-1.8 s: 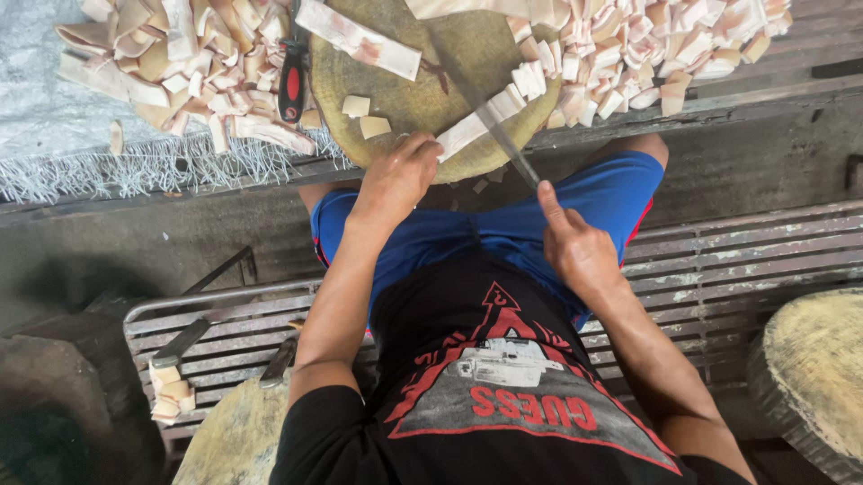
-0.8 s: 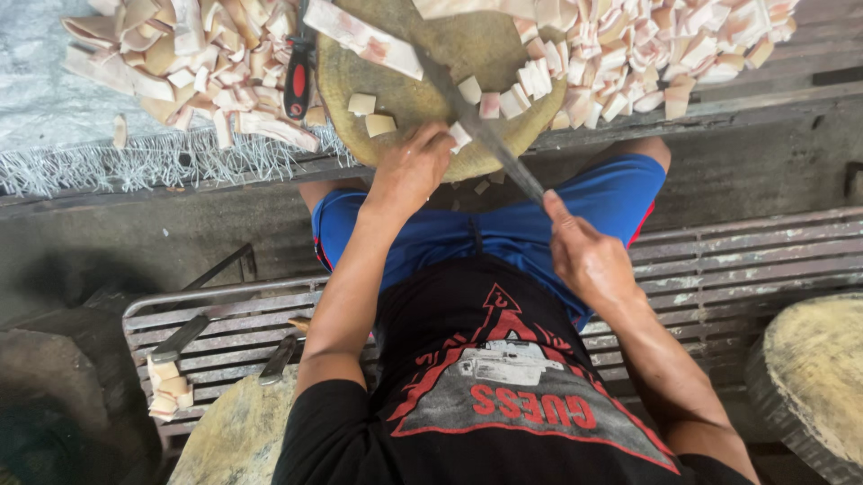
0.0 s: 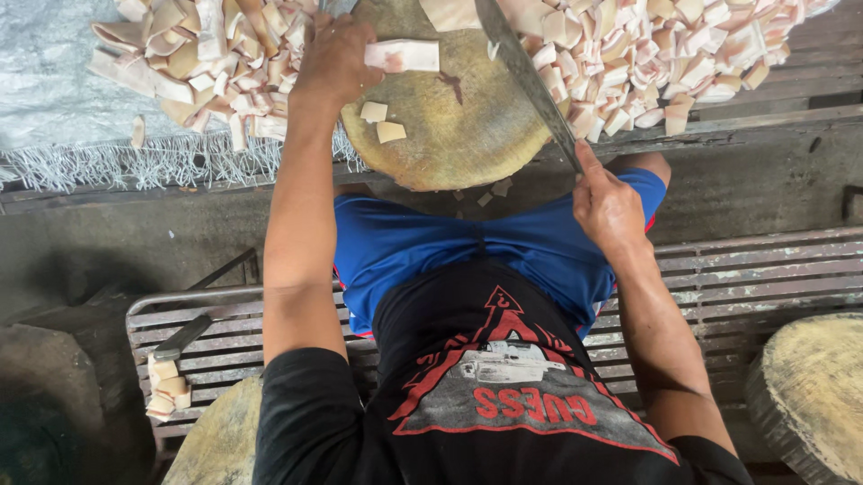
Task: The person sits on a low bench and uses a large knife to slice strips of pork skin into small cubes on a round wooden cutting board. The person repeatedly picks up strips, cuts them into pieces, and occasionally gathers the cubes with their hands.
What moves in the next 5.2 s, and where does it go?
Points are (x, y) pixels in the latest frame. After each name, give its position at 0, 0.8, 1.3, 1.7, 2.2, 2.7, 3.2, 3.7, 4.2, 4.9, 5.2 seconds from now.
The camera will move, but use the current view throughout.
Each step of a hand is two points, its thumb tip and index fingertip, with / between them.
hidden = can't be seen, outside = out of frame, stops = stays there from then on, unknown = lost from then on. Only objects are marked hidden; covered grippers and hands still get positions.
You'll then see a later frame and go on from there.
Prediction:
large knife: (542, 101) (568, 119) (551, 124) (525, 138) (531, 123) (609, 144) (574, 125) (568, 129) (539, 135) (520, 160) (548, 109)
pork skin strip with red blotch: (388, 55) (481, 128) (474, 135) (468, 140) (470, 132) (481, 122) (474, 132) (469, 133) (466, 138) hidden hidden
long pork skin strip: (465, 13) (465, 13) (465, 13) (465, 13) (465, 13) hidden hidden hidden hidden (488, 10) (500, 6)
left hand: (378, 77)/(369, 45) (470, 161)/(467, 120) (449, 170)/(455, 134) (426, 177)/(434, 159) (426, 172)/(444, 151) (457, 161)/(453, 144) (448, 168)/(451, 149) (454, 161)/(455, 144) (454, 159)/(450, 149) (436, 15)/outside (445, 17)/outside
right hand: (584, 181)/(582, 139) (589, 192)/(602, 147) (587, 222)/(590, 181) (571, 230)/(568, 185) (572, 223)/(573, 179) (607, 229)/(635, 203) (597, 223)/(610, 188) (586, 221)/(600, 187) (571, 233)/(587, 196) (581, 235)/(573, 197) (596, 193)/(595, 153)

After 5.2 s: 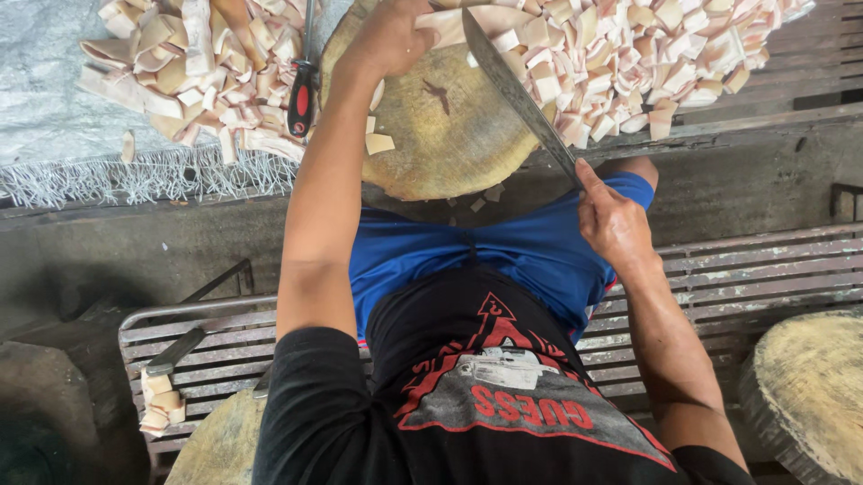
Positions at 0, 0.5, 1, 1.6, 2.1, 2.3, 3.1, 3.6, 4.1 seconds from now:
large knife: (537, 119) (520, 105) (479, 86) (515, 92) (521, 107) (524, 108) (568, 109) (551, 112) (539, 118)
long pork skin strip: (485, 23) (442, 81) (413, 43) (351, 11) (440, 132) (421, 131) (414, 130) stops
left hand: (435, 32)/(437, 7) (446, 155)/(440, 138) (400, 100)/(387, 67) outside (396, 165)/(398, 148) (383, 175)/(385, 161) (384, 179)/(392, 157) (392, 176)/(397, 154) (397, 170)/(405, 149)
right hand: (585, 200)/(583, 161) (557, 180)/(560, 141) (485, 130)/(490, 83) (541, 154)/(545, 111) (546, 185)/(556, 141) (553, 194)/(566, 151) (567, 204)/(584, 167) (549, 205)/(570, 167) (545, 211)/(555, 175)

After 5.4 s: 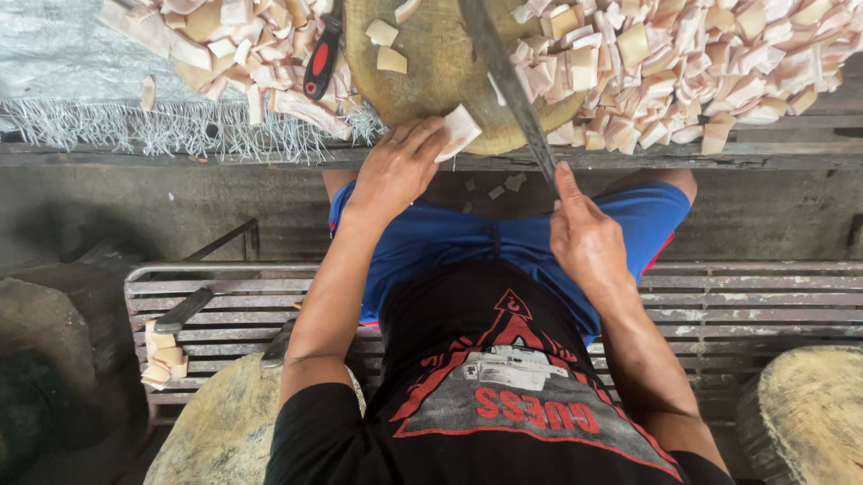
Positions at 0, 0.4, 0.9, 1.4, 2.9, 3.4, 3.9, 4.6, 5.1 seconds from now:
large knife: (519, 101) (481, 131) (482, 129) (504, 130) outside stops
left hand: (434, 162)/(442, 135) (441, 154)/(449, 141) (454, 156)/(448, 138) (452, 149)/(433, 139) outside outside outside outside outside
right hand: (561, 214)/(565, 166) (543, 226)/(538, 185) (543, 232)/(537, 189) (576, 201)/(569, 165) unknown

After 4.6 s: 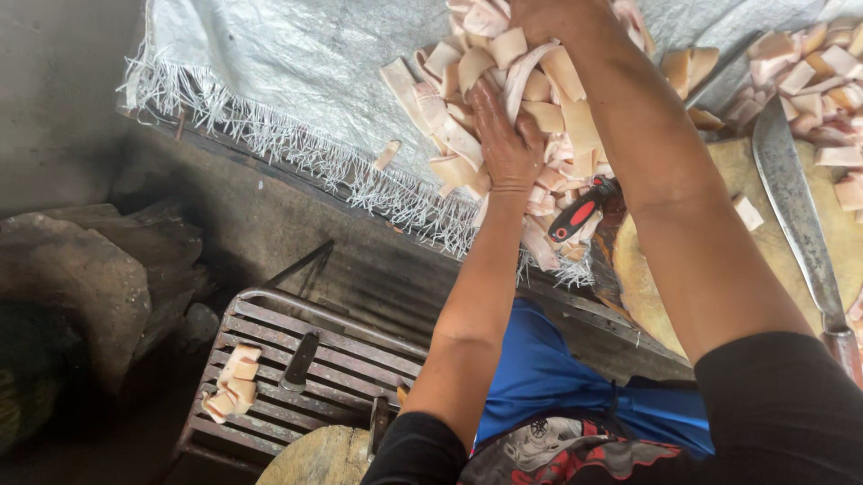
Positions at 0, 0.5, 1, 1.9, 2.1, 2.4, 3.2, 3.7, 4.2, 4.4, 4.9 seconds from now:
large knife: (812, 256) (812, 256) (812, 256) (818, 324) (818, 365) (791, 388) (842, 425) (839, 431) (838, 431) (768, 387) (760, 385)
bunch of pork skin strips: (502, 20) (608, 114) (712, 220) (718, 261) stops
whitish pork skin strip: hidden hidden hidden (796, 371) (788, 367) (802, 373) (795, 394) (794, 396) (792, 403) stops
left hand: (521, 111)/(481, 79) (616, 140)/(618, 94) (734, 250)/(731, 237) (731, 382)/(772, 371) (718, 395)/(754, 357) (764, 383)/(801, 365) (750, 399)/(779, 378) (736, 401)/(766, 384) (737, 409)/(766, 397) (739, 411)/(767, 400) (746, 409)/(774, 398)
right hand: (517, 32)/(531, 23) (644, 97)/(641, 88) (774, 249)/(733, 226) outside (861, 446)/outside (820, 474)/(835, 464) outside outside outside outside outside

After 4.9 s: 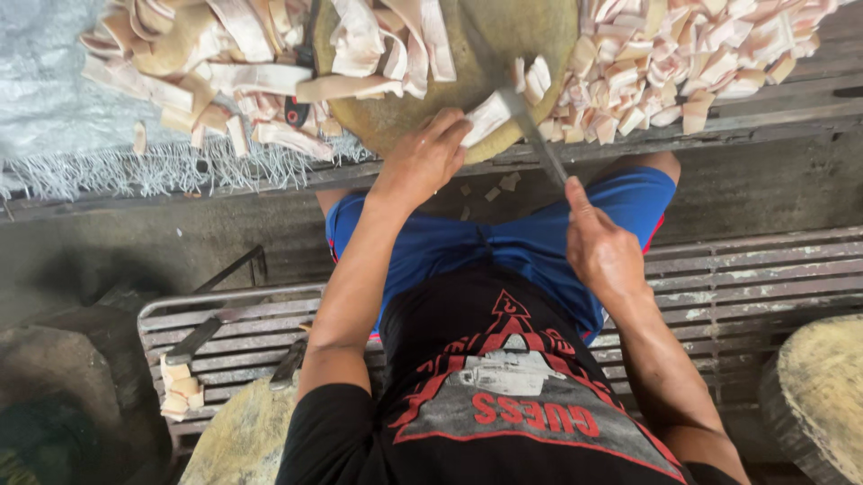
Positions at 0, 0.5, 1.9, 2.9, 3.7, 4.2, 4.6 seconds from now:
large knife: (529, 128) (519, 132) (593, 75) (593, 115) (554, 110) (565, 110) (543, 114)
pink pork skin strip: (437, 38) (437, 38) (408, 3) (490, 124) stops
left hand: (462, 152)/(467, 124) (471, 146)/(475, 121) (442, 25)/outside (444, 159)/(468, 135) (471, 156)/(479, 138) (463, 156)/(461, 122) (474, 145)/(469, 132)
right hand: (573, 219)/(575, 176) (571, 228)/(571, 185) (608, 131)/(616, 83) (604, 211)/(619, 174) (588, 212)/(595, 166) (588, 209)/(599, 168) (577, 219)/(582, 176)

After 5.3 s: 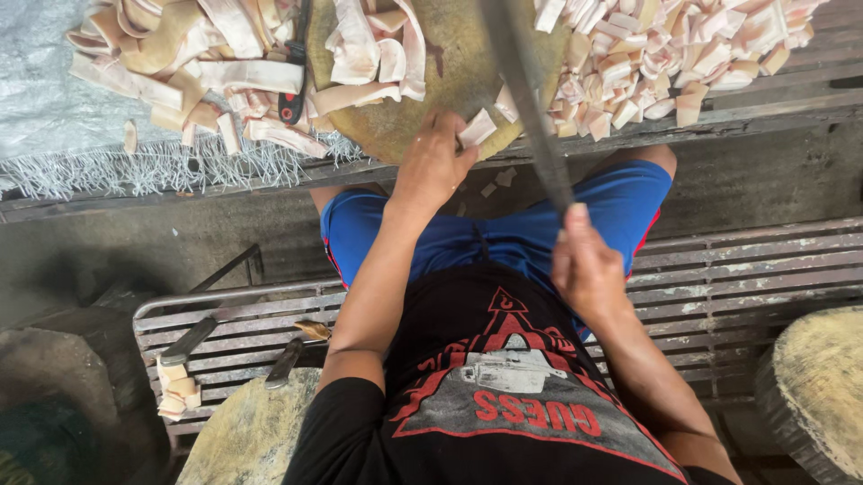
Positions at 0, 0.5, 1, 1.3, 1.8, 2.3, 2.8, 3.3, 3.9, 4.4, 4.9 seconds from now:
large knife: (535, 128) (498, 172) (568, 60) (581, 80) (573, 109) (530, 121) (526, 113) (530, 110) (549, 110) (540, 119) (512, 143)
bunch of pork skin strips: (375, 48) (357, 33) (349, 29) (349, 41) (368, 41) stops
pinkish pork skin strip: (413, 51) (403, 42) outside (419, 0) (482, 114) (463, 126) (450, 121) (451, 110) (451, 113) (447, 115) (439, 107)
left hand: (471, 145)/(457, 126) (407, 83)/(390, 49) (422, 24)/(408, 16) (432, 28)/outside (484, 118)/(492, 94) (455, 150)/(450, 104) (406, 136)/(431, 114) (417, 130)/(439, 108) (433, 130)/(449, 117) (433, 125)/(441, 119) (433, 130)/(422, 107)
right hand: (562, 232)/(571, 193) (562, 254)/(560, 217) (591, 121)/(595, 73) (595, 141)/(604, 94) (589, 172)/(604, 127) (573, 214)/(575, 166) (569, 211)/(572, 167) (569, 209)/(574, 169) (577, 219)/(588, 180) (577, 226)/(582, 187) (562, 234)/(560, 191)

